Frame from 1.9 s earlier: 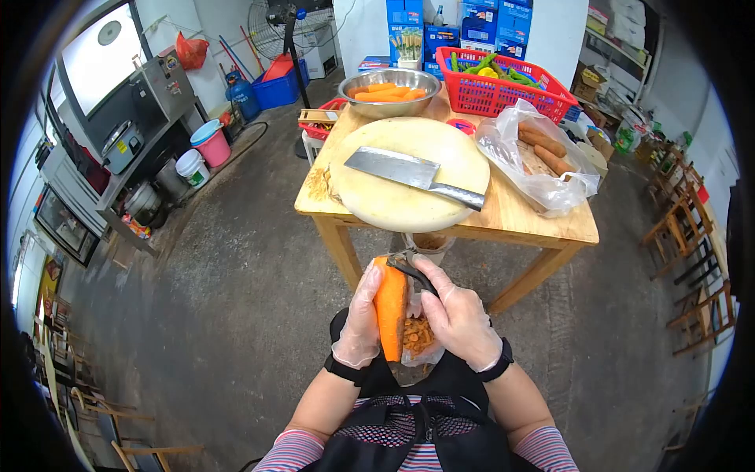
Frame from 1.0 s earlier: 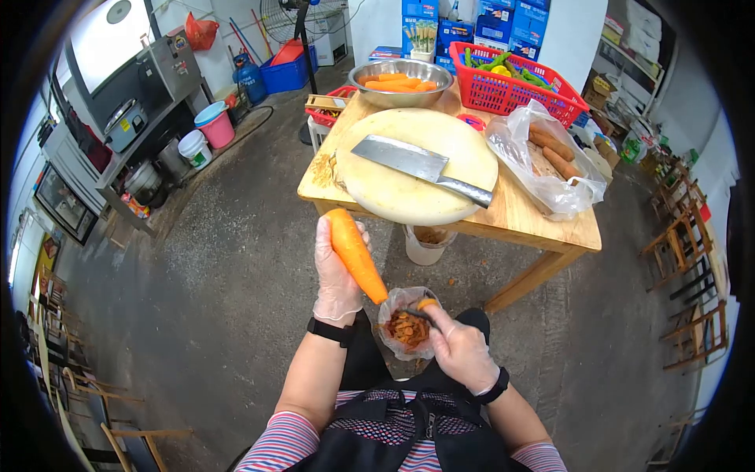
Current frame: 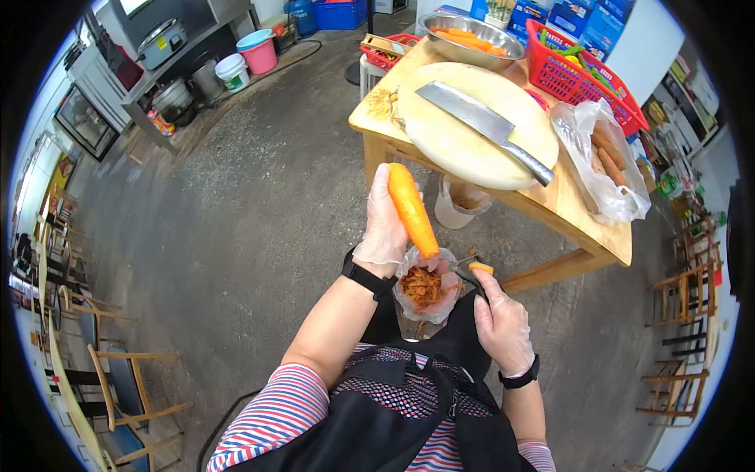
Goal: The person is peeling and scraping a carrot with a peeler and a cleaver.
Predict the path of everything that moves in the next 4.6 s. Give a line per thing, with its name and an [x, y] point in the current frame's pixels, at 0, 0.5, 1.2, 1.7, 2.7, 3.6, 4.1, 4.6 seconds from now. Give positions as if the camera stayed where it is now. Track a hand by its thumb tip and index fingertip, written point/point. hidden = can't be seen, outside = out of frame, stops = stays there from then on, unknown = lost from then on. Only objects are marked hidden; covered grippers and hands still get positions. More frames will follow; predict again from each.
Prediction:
thick orange carrot: [412, 210] [419, 246] [449, 265] [433, 229] [415, 207] [439, 252] [401, 205] [420, 230]
black vegetable peeler: [471, 271] [470, 233] [472, 238] [462, 257] [446, 272] [461, 225] [453, 286] [466, 261]
left hand: [378, 160]/[403, 172] [408, 192]/[435, 201] [450, 216]/[462, 213] [423, 174]/[443, 174] [385, 158]/[415, 159] [428, 188]/[451, 198] [366, 155]/[402, 160] [420, 180]/[438, 195]
right hand: [476, 300]/[473, 267] [475, 257]/[482, 214] [475, 269]/[487, 228] [472, 283]/[482, 242] [463, 300]/[464, 265] [466, 258]/[474, 217] [462, 311]/[464, 279] [468, 288]/[484, 249]

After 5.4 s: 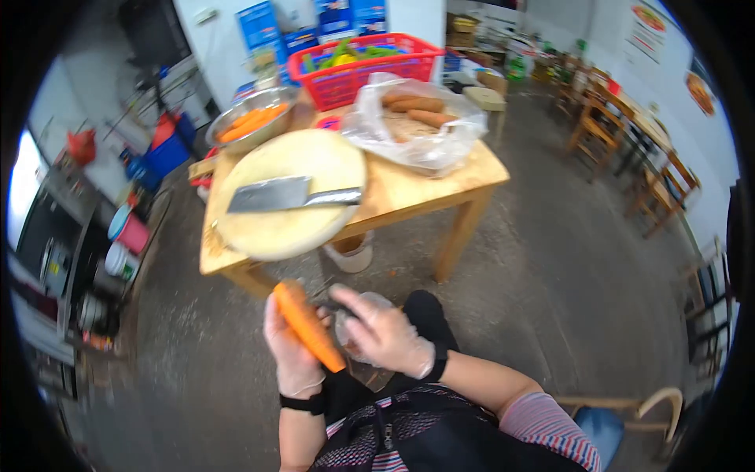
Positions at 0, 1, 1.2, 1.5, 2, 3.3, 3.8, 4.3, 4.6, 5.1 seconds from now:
thick orange carrot: [308, 326] [281, 310] [271, 304] [289, 318] [308, 328] [270, 303] [301, 317] [291, 320] [303, 330] [312, 330]
black vegetable peeler: [336, 306] [319, 343] [336, 346] [336, 313] [304, 295] [336, 341] [296, 302] [341, 332] [316, 299] [307, 298]
left hand: [270, 292]/[298, 281] [247, 287]/[271, 280] [228, 282]/[251, 271] [248, 286]/[279, 274] [273, 298]/[293, 281] [228, 286]/[249, 271] [258, 285]/[277, 276] [251, 293]/[278, 281] [266, 293]/[297, 284] [277, 298]/[297, 280]
right hand: [350, 317]/[339, 281] [345, 353]/[324, 326] [360, 355]/[338, 331] [350, 324]/[334, 293] [323, 315]/[310, 278] [362, 349]/[342, 325] [322, 317]/[302, 284] [366, 340]/[344, 317] [338, 313]/[321, 281] [331, 318]/[316, 286]

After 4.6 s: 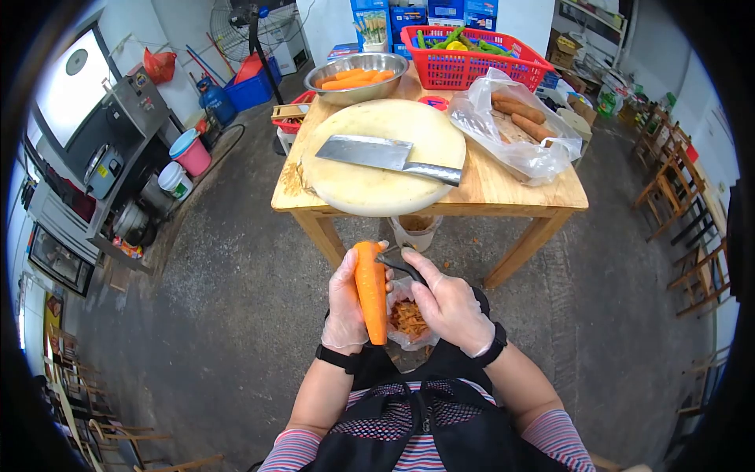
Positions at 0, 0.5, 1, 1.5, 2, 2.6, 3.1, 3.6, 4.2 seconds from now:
thick orange carrot: [372, 291] [383, 294] [342, 257] [339, 262] [352, 276] [344, 271] [337, 282] [343, 276] [341, 293]
black vegetable peeler: [399, 264] [390, 261] [394, 313] [407, 292] [366, 298] [357, 305] [402, 287] [362, 309] [417, 285]
left hand: [346, 244]/[378, 245] [360, 252]/[382, 240] [309, 224]/[333, 210] [322, 239]/[336, 236] [336, 240]/[341, 248] [329, 236]/[338, 246] [329, 251]/[336, 260] [335, 245]/[343, 254] [338, 257]/[347, 250]
right hand: [417, 284]/[410, 248] [408, 287]/[403, 252] [419, 330]/[404, 300] [419, 309]/[415, 280] [394, 312]/[374, 284] [394, 315]/[372, 288] [428, 301]/[399, 285] [401, 315]/[378, 291] [433, 295]/[420, 264]

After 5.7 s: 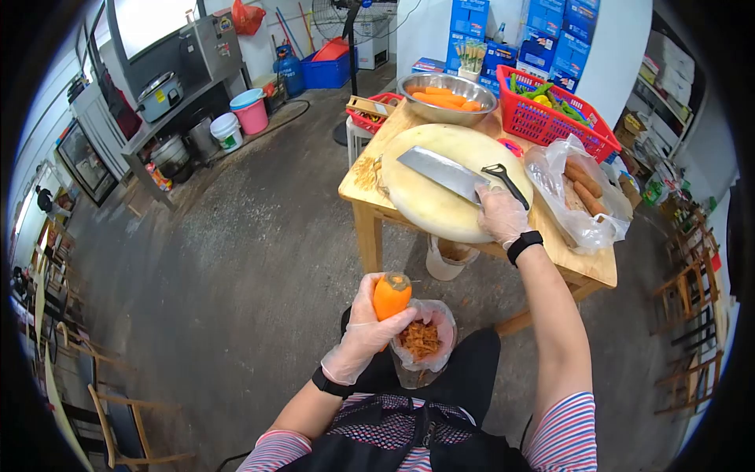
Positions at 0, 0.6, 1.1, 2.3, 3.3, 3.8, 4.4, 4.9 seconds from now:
thick orange carrot: [390, 296] [402, 299] [410, 301] [414, 324] [391, 331] [396, 308] [390, 281] [447, 158]
steel cleaver: [453, 179] [428, 319] [432, 329] [438, 318] [457, 307] [464, 195] [446, 175] [446, 175]
left hand: [410, 308]/[390, 282] [419, 319]/[409, 297] [419, 322]/[413, 299] [415, 335]/[408, 314] [380, 313]/[418, 306] [386, 275]/[408, 281] [368, 254]/[385, 254] [385, 231]/[394, 220]
right hand: [485, 203]/[482, 191] [489, 351]/[483, 325] [485, 366]/[480, 338] [467, 357]/[468, 345] [473, 352]/[472, 340] [493, 234]/[500, 215] [422, 234]/[432, 205] [445, 145]/[442, 151]

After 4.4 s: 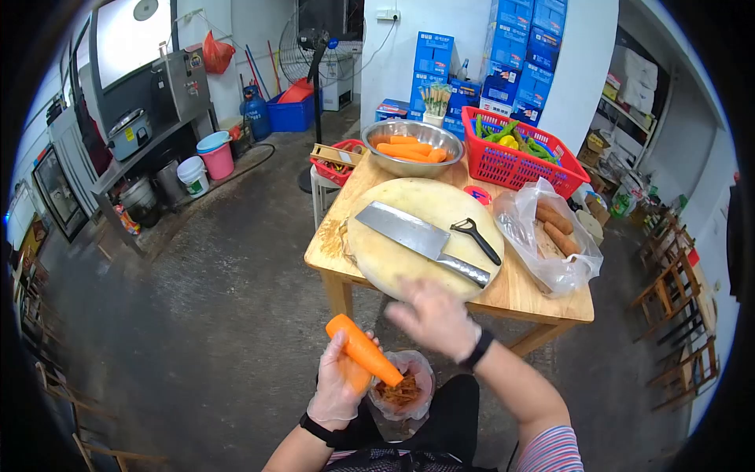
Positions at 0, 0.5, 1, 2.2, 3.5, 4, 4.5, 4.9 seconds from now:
thick orange carrot: [363, 350] [414, 222] [427, 140] stops
black vegetable peeler: [475, 237] [475, 237] [475, 237] [475, 237] [471, 232] [474, 225] [446, 332] [436, 370]
brownish orange carrot: [560, 240] [560, 240] [560, 240] [556, 233] [394, 376] [381, 381] [380, 370] [393, 371]
left hand: [339, 329]/[356, 325] [354, 312]/[363, 295] [355, 353]/[365, 351] [397, 371]/[400, 373] [387, 363]/[400, 363] [372, 370]/[386, 369] [362, 358]/[395, 361] [378, 365]/[402, 358]
right hand: [393, 309]/[401, 276] [412, 212]/[409, 216] [451, 171]/[458, 161] [562, 238]/[571, 229] [487, 243]/[491, 236] [477, 240]/[481, 235] [446, 360]/[445, 340] [440, 388]/[438, 366]

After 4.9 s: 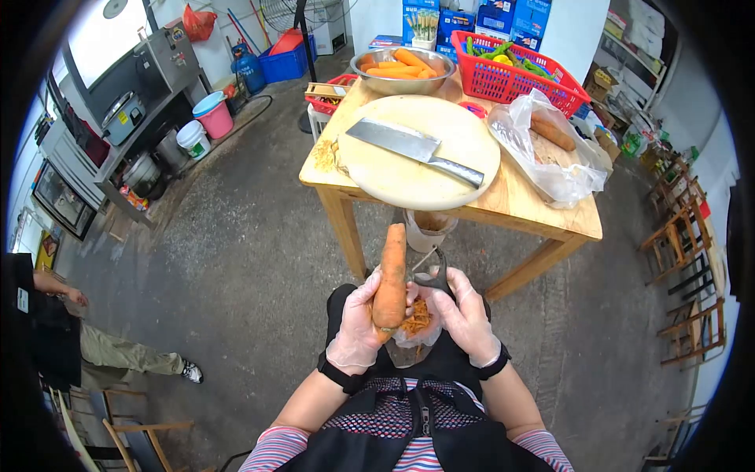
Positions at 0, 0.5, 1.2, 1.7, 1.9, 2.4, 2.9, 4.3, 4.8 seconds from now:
black vegetable peeler: [434, 275] [415, 247] [408, 288] [432, 287] [425, 293] [438, 261] [432, 270] [412, 298] [403, 247]
brownish orange carrot: [390, 278] [400, 282] [389, 255] [383, 253] [388, 269] [392, 303] [405, 263] [356, 245] [387, 277]
left hand: [372, 269]/[397, 262] [388, 273]/[402, 255] [374, 243]/[384, 237] [365, 234]/[389, 232] [375, 250]/[395, 249] [384, 280]/[414, 271] [377, 245]/[409, 253] [318, 222]/[354, 211] [357, 243]/[390, 240]
right hand: [436, 291]/[435, 268] [425, 264]/[425, 232] [419, 308]/[418, 278] [438, 303]/[447, 266] [435, 304]/[439, 259] [425, 278]/[431, 249] [413, 289]/[419, 274] [425, 308]/[420, 287] [422, 265]/[418, 231]

